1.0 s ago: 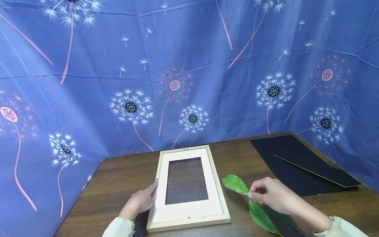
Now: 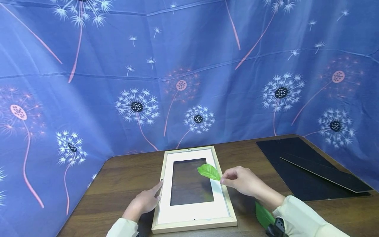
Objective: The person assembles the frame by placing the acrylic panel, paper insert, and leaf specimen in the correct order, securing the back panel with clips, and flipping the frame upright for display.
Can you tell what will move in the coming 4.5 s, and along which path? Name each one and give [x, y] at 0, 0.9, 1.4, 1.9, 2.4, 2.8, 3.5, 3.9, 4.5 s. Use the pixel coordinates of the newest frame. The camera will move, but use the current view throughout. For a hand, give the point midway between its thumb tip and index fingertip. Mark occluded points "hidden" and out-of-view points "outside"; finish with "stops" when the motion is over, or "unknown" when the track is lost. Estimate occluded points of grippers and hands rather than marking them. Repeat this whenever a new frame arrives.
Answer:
light green leaf: [209, 172] [188, 175] [183, 176] stops
right hand: [225, 185] [202, 185] [196, 185] [196, 186] [197, 188] [197, 188] [198, 188] [199, 186] [198, 182]

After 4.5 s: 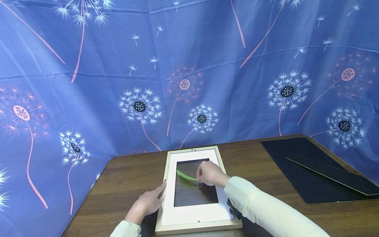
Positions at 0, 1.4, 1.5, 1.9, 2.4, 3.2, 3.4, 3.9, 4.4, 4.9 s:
right hand: [202, 183] [206, 181] [207, 179] [215, 175] [228, 174] [256, 179] [263, 182] [277, 192] [287, 204] [295, 220]

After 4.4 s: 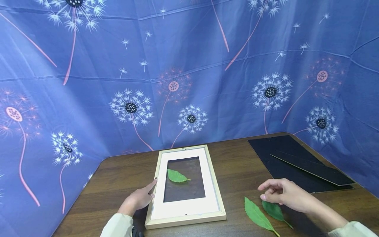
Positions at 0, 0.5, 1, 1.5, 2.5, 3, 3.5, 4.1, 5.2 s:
long light green leaf: [257, 214] [257, 214] [257, 214] [257, 214] [253, 212] [245, 194] [231, 179] [211, 166] [189, 161]
right hand: [266, 195] [273, 209] [278, 224] [282, 233] [283, 230] [268, 212] [251, 194] [228, 178] [205, 170]

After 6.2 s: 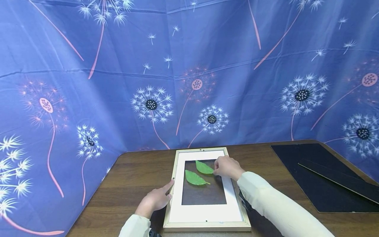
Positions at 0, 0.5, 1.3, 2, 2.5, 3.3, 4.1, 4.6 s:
right hand: [220, 175] [220, 176] [220, 175] [224, 171] [233, 171] [254, 175] [283, 185] [300, 196]

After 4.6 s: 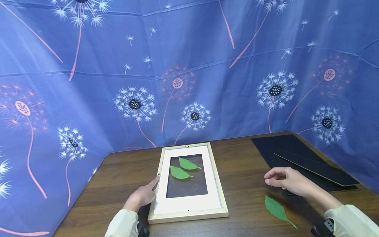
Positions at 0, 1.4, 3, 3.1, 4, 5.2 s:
dark green leaf: [275, 208] [275, 208] hidden hidden [238, 182] [198, 174]
right hand: [271, 182] [293, 218] unknown

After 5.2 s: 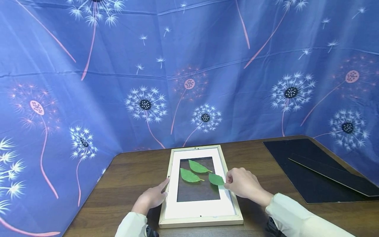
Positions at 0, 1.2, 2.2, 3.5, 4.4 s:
wooden picture frame with white mat: [198, 180] [198, 180] [198, 180] [214, 180] [222, 179]
dark green leaf: [216, 179] [207, 183] [216, 183] stops
left hand: [171, 188] [170, 188] [170, 188] [186, 188] [194, 187]
right hand: [232, 189] [221, 193] [229, 174] [246, 173] [255, 173]

